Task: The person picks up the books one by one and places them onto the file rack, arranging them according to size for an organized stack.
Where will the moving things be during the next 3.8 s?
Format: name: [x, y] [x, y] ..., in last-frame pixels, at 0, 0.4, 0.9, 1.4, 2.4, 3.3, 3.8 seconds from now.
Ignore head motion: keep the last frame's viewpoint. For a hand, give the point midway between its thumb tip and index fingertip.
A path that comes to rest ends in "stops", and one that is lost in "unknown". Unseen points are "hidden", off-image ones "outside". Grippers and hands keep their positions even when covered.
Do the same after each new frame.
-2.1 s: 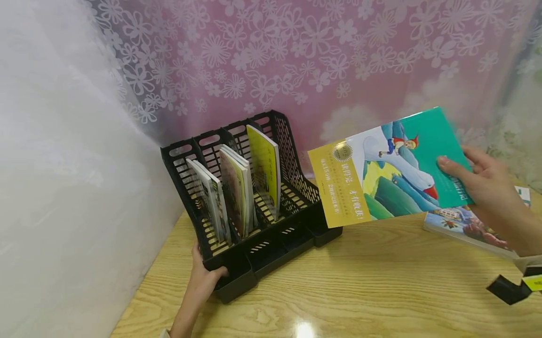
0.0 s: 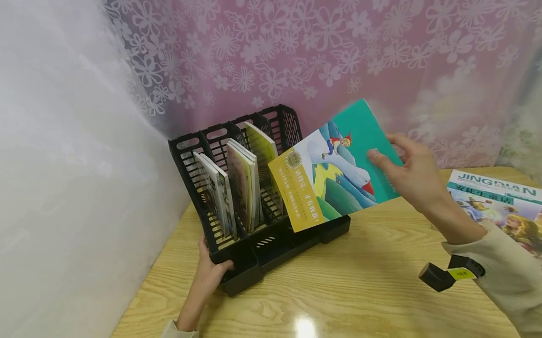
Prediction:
teal and yellow picture book: [336, 167] [332, 163] [314, 155] [286, 152] [280, 150] [280, 166] [277, 166]
right hand: [378, 146] [373, 139] [345, 130] [296, 120] [287, 121] [289, 141] [289, 158]

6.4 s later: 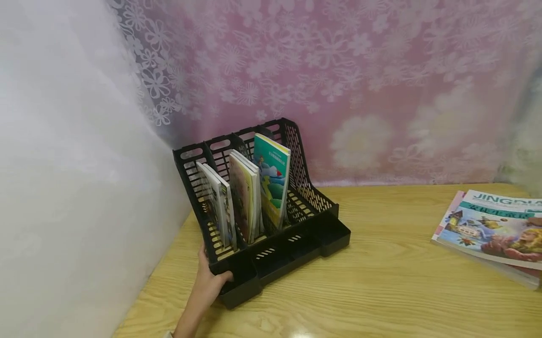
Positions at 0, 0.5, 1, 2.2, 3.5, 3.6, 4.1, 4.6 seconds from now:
white JINGDIAN fairy tale book: hidden hidden [463, 188] [354, 152] [314, 167] [311, 170] [304, 171] [302, 171]

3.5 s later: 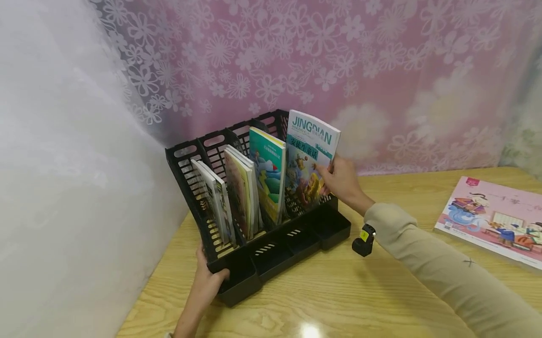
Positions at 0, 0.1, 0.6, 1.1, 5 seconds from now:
white JINGDIAN fairy tale book: [310, 161] [308, 164] [300, 165] stops
right hand: [322, 159] [320, 160] [314, 163] [313, 169] unknown

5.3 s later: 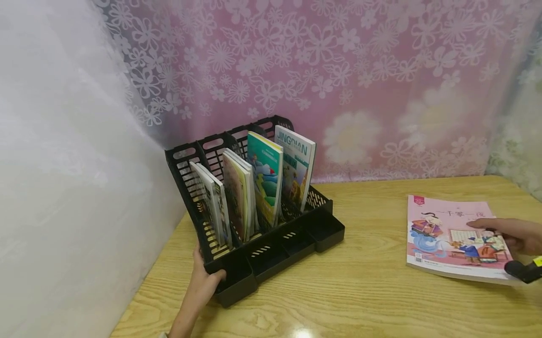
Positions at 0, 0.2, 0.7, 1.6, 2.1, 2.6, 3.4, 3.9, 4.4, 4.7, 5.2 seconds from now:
pink storybook: [456, 236] [445, 232] [429, 208] [390, 150] [352, 136] [327, 146] [303, 149] [295, 148] [290, 155] [291, 162] [288, 170]

